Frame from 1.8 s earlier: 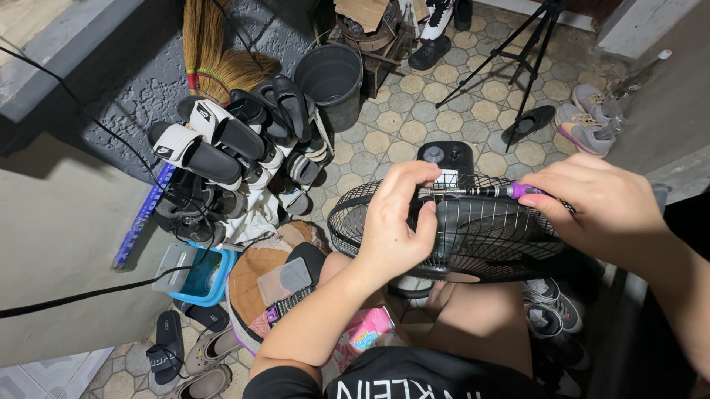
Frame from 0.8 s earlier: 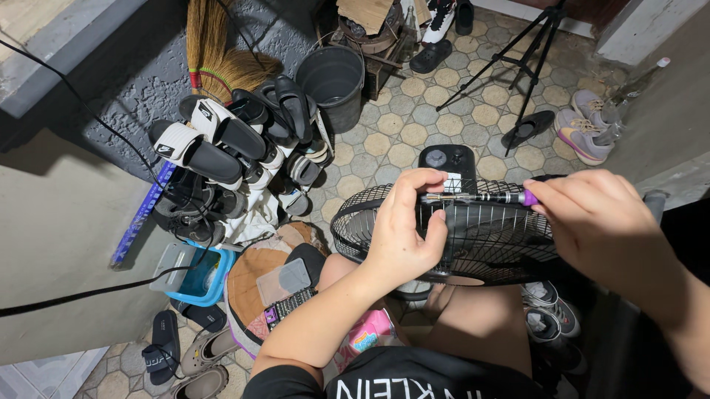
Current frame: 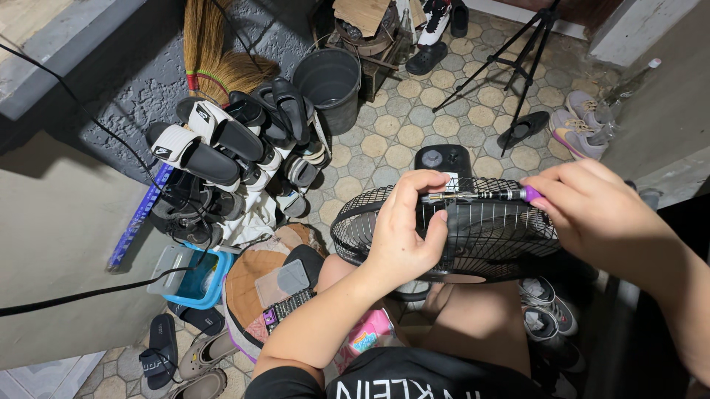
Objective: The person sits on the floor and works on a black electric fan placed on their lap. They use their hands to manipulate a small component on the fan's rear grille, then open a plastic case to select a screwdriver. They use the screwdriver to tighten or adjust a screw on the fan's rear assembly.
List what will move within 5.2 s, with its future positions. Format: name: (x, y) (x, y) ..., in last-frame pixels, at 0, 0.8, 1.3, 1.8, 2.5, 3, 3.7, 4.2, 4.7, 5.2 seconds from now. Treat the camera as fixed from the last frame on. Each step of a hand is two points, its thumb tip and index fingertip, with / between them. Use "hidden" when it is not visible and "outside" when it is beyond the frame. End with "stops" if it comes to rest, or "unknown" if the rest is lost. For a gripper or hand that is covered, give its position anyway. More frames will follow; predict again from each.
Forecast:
right hand: (537, 207)/(527, 188) (534, 205)/(534, 174) (553, 201)/(534, 186) (542, 207)/(529, 186) (533, 207)/(522, 182) (555, 203)/(526, 179) (544, 198)/(522, 180) (522, 205)/(514, 178) (536, 202)/(518, 183) (529, 206)/(521, 184)

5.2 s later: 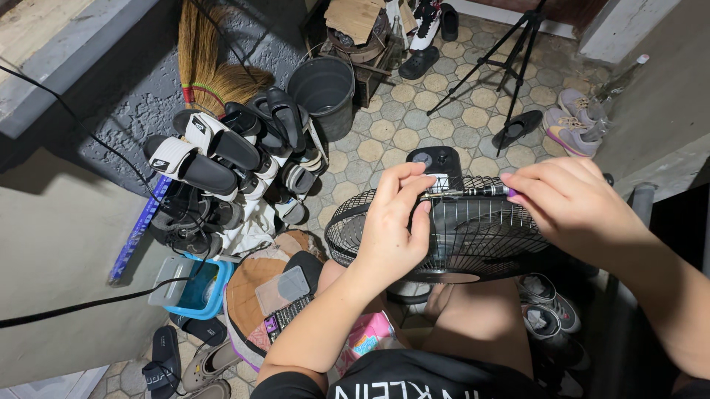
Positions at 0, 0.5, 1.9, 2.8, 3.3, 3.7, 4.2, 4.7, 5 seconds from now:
purple and black screwdriver: (510, 191) (507, 188) (508, 182) (506, 186) (506, 183) (505, 172) (506, 175) stops
right hand: (516, 203)/(507, 181) (518, 200)/(499, 173) (515, 195)/(510, 173) (512, 198)/(507, 178) (506, 200)/(510, 162) (522, 184)/(505, 168) (511, 186)/(499, 160) (514, 191)/(507, 165) (519, 190)/(512, 168)

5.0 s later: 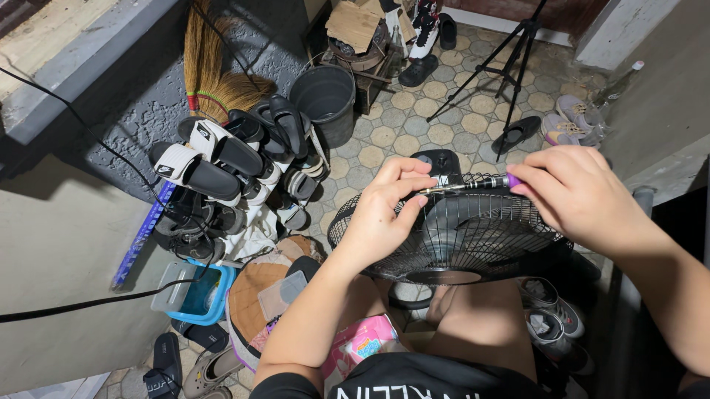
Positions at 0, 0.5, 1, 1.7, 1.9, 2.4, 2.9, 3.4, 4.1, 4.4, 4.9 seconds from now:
right hand: (518, 191)/(512, 170) (516, 188)/(514, 172) (511, 193)/(509, 174) (495, 196)/(495, 176) (494, 195)/(497, 181) (506, 191)/(496, 164) (506, 195)/(493, 168) (505, 194)/(492, 169) (505, 195)/(490, 170) (502, 201)/(504, 170) (517, 191)/(516, 174)

